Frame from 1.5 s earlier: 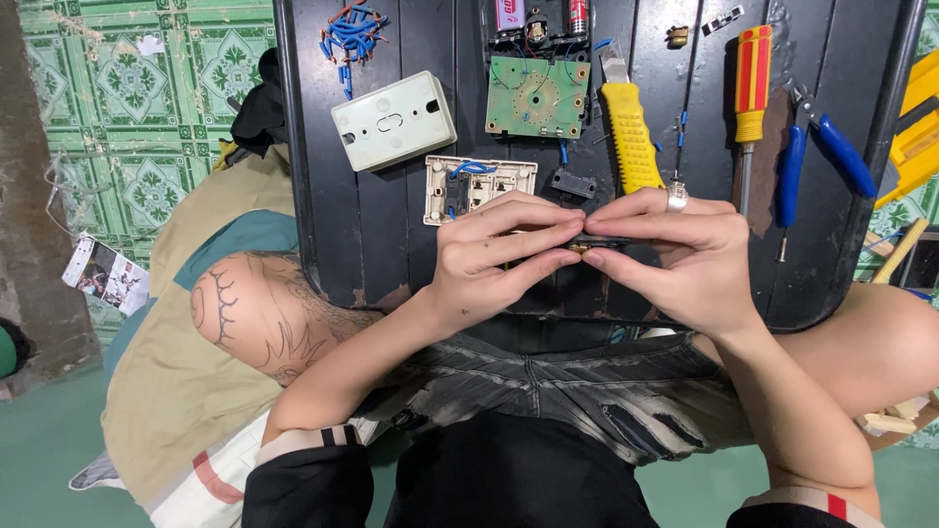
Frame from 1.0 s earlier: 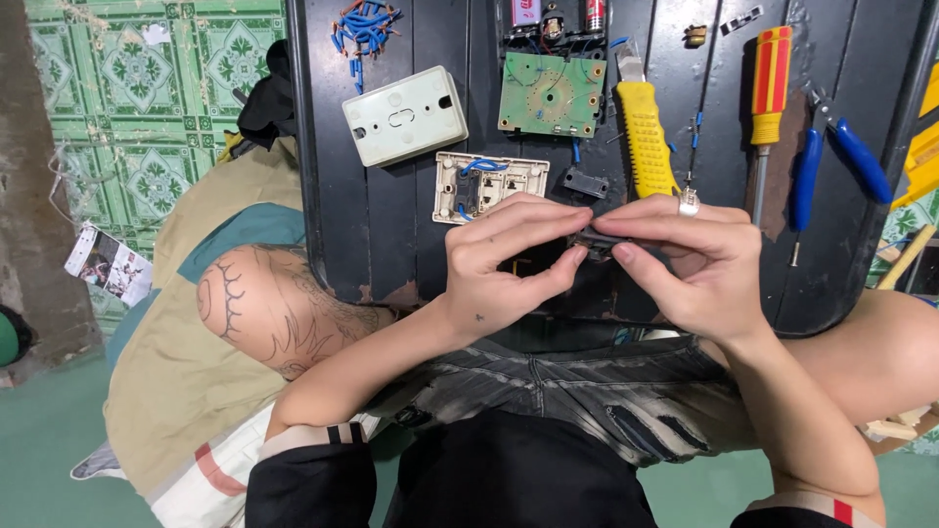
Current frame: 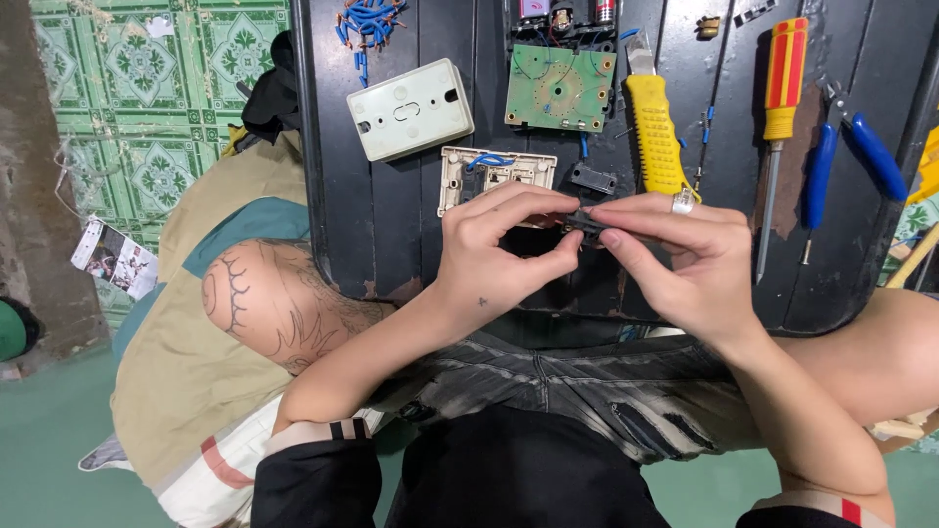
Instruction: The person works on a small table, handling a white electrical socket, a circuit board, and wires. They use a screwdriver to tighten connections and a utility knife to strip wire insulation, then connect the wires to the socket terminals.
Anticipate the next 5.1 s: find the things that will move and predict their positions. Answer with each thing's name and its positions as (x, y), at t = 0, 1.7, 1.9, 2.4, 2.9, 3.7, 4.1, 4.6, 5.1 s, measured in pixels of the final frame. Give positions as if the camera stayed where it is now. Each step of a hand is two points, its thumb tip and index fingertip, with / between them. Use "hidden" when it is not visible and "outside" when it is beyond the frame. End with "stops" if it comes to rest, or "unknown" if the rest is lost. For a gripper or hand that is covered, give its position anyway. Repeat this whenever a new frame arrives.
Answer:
small black switch module: (584, 224) (560, 224) (584, 253) (604, 269) (598, 265) (591, 252) (599, 254) (604, 256) hidden
red and yellow screwdriver: (779, 114) outside outside (885, 444) (862, 464) (771, 437) (817, 392) (830, 390) (886, 452)
left hand: (578, 227)/(579, 202) (564, 241)/(551, 213) (588, 266)/(586, 236) (605, 282)/(599, 263) (601, 278)/(598, 256) (581, 249)/(595, 238) (590, 256)/(602, 251) (600, 273)/(603, 255) (592, 239)/(597, 232)
right hand: (603, 230)/(598, 216) outside outside outside outside (853, 511)/(809, 477) (900, 410)/(861, 430) (918, 397)/(887, 413) outside/(903, 504)

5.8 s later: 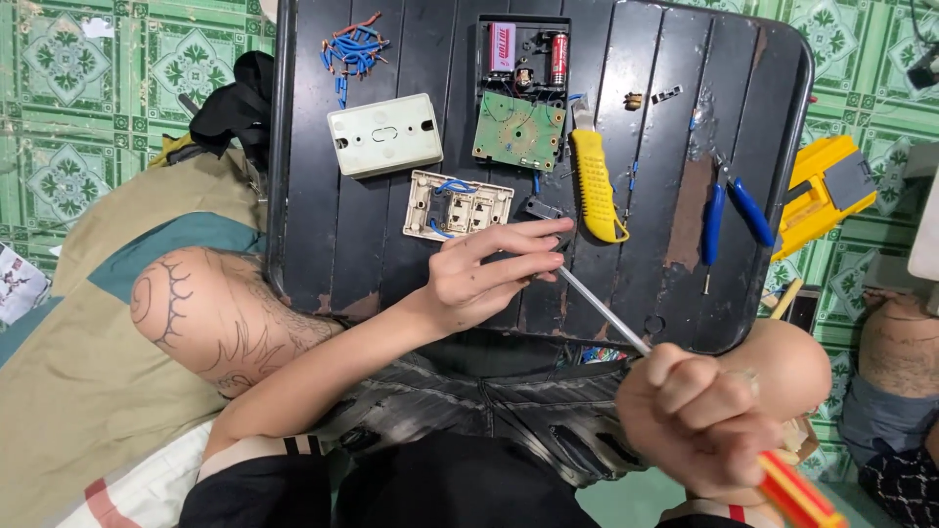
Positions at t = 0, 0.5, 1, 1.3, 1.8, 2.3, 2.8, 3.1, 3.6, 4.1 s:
small black switch module: hidden hidden (535, 218) (494, 205) (517, 192) (539, 204) (584, 234) (589, 225) (584, 234) (584, 233)
red and yellow screwdriver: (704, 403) (662, 418) (689, 266) (653, 238) (664, 212) stops
left hand: (551, 264)/(557, 257) (550, 263)/(569, 255) (531, 234)/(541, 201) (493, 213)/(498, 188) (513, 220)/(506, 181) (522, 225)/(542, 221) (525, 239)/(538, 202) (443, 236)/(444, 206) (441, 248)/(427, 219) (536, 267)/(527, 273)
right hand: (750, 441)/(716, 446) (685, 460)/(666, 459) (625, 288)/(659, 265) (576, 303)/(635, 252) (601, 264)/(652, 268) (603, 230)/(621, 227) (575, 252)/(595, 218) (589, 237)/(607, 205) (586, 238)/(586, 219) (599, 238)/(599, 225)

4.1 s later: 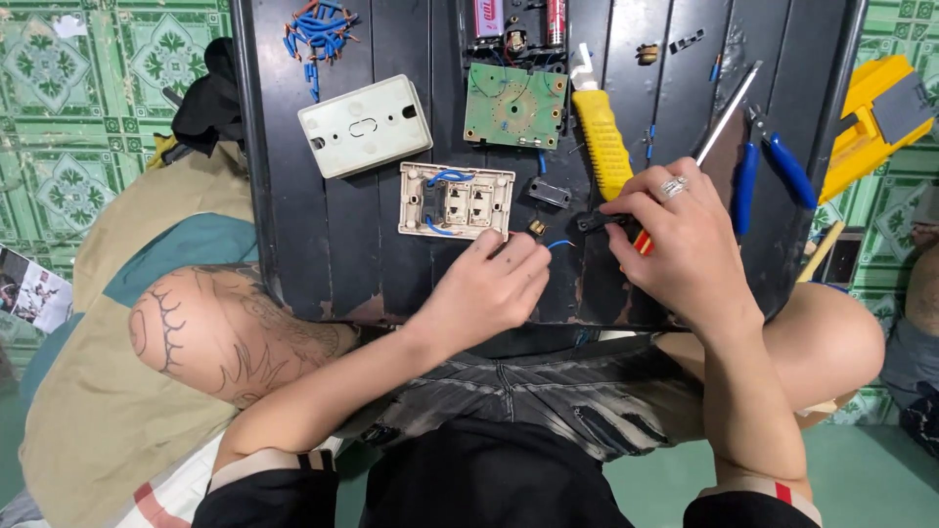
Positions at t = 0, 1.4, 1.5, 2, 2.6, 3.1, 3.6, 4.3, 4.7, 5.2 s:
small black switch module: (596, 220) hidden hidden (570, 233) (570, 233) hidden hidden hidden hidden hidden
white socket plate with blue wires: (456, 202) (456, 202) (456, 202) (456, 202) (456, 202) (456, 202) (456, 202) (464, 219) (466, 237) (468, 233)
short blue wire: (559, 242) hidden hidden hidden (566, 248) (569, 248) (569, 269) (503, 228) (497, 246) (491, 247)
left hand: (543, 265)/(534, 270) (557, 259)/(555, 256) (556, 257)/(550, 262) (544, 251)/(548, 256) (526, 242)/(540, 243) (545, 261)/(550, 251) (546, 282)/(544, 274) (438, 183)/(441, 184) (436, 209)/(442, 204) (439, 223)/(440, 219)
right hand: (613, 223)/(612, 210) (561, 252)/(572, 254) (567, 253)/(583, 260) (557, 271)/(559, 250) (583, 257)/(585, 249) (586, 256)/(588, 248) (569, 269)/(578, 261) (505, 236)/(505, 233) (491, 255)/(491, 253) (491, 252)/(491, 252)

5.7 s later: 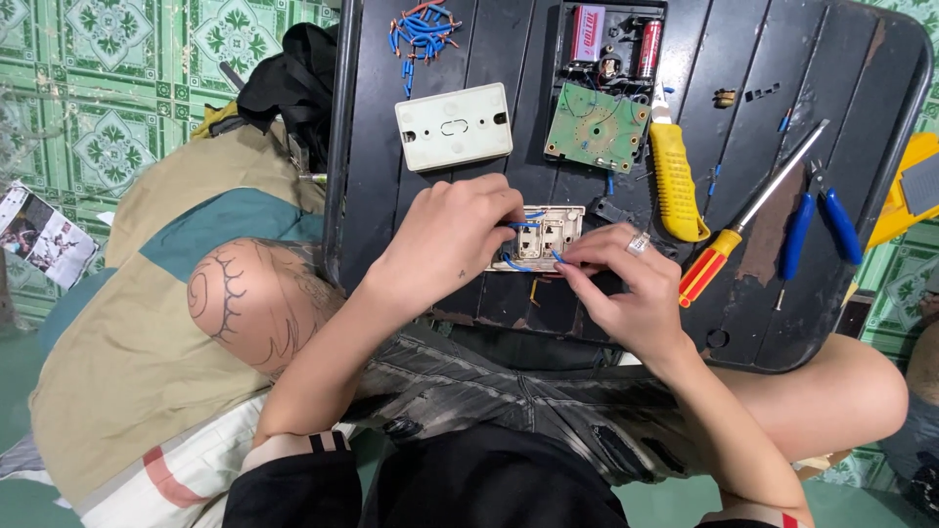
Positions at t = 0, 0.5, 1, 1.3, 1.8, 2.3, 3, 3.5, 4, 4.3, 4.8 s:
white socket plate with blue wires: (531, 239) (533, 241) (540, 241) (541, 242) (542, 243) (542, 243) (545, 238) (542, 248) (553, 246) stops
short blue wire: (558, 255) (548, 244) (550, 240) (552, 238) (552, 236) (553, 235) hidden hidden hidden (551, 217) (557, 227)
left hand: (508, 230)/(515, 216) (529, 231)/(540, 223) (535, 238)/(542, 228) (535, 234)/(538, 226) (532, 232)/(534, 225) (532, 225)/(533, 220) (541, 228)/(541, 231) (547, 226)/(538, 238) (547, 230)/(543, 237) stops
right hand: (560, 260)/(563, 258) (562, 245)/(559, 246) (562, 244)/(559, 244) (563, 242)/(561, 240) (573, 239)/(568, 238) (568, 239)/(565, 241) (552, 250)/(554, 255) (562, 234)/(558, 221) (559, 230)/(555, 228) (555, 231)/(553, 229) (563, 225)/(550, 223)

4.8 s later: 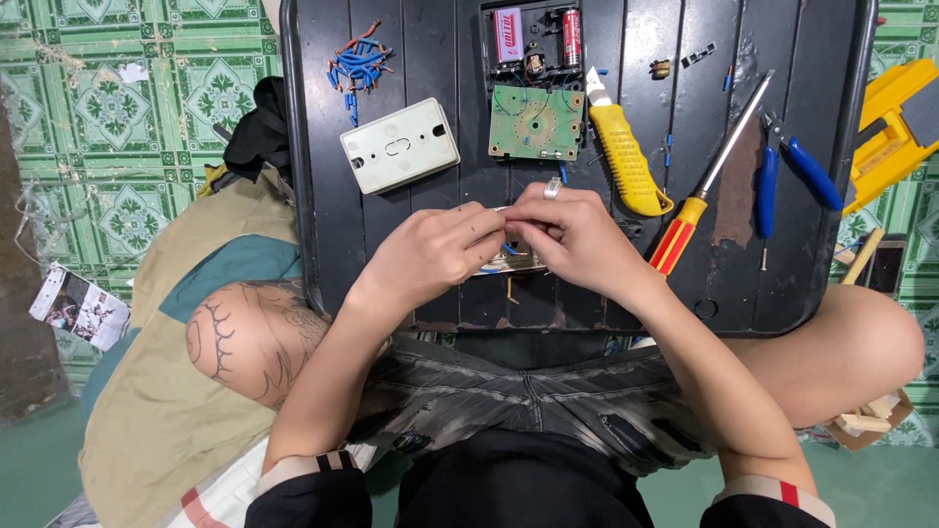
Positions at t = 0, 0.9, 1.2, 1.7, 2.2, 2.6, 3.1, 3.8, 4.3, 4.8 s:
short blue wire: (510, 223) (523, 239) (517, 239) (505, 248) (507, 242) (503, 236) (498, 218) (509, 232) (502, 239) (503, 240)
left hand: (504, 230)/(497, 238) (512, 230)/(496, 245) (502, 229)/(491, 244) (489, 227)/(486, 247) (490, 231)/(486, 241) (499, 235)/(489, 241) (490, 223)/(494, 219) (486, 225)/(494, 230) (477, 217)/(496, 232) (480, 224)/(494, 233)
right hand: (516, 221)/(502, 222) (514, 225)/(508, 239) (511, 231)/(505, 240) (508, 237)/(506, 242) (504, 232)/(501, 235) (516, 227)/(504, 233) (504, 220)/(504, 231) (500, 226)/(505, 236) (521, 229)/(504, 223) (513, 228)/(500, 231)

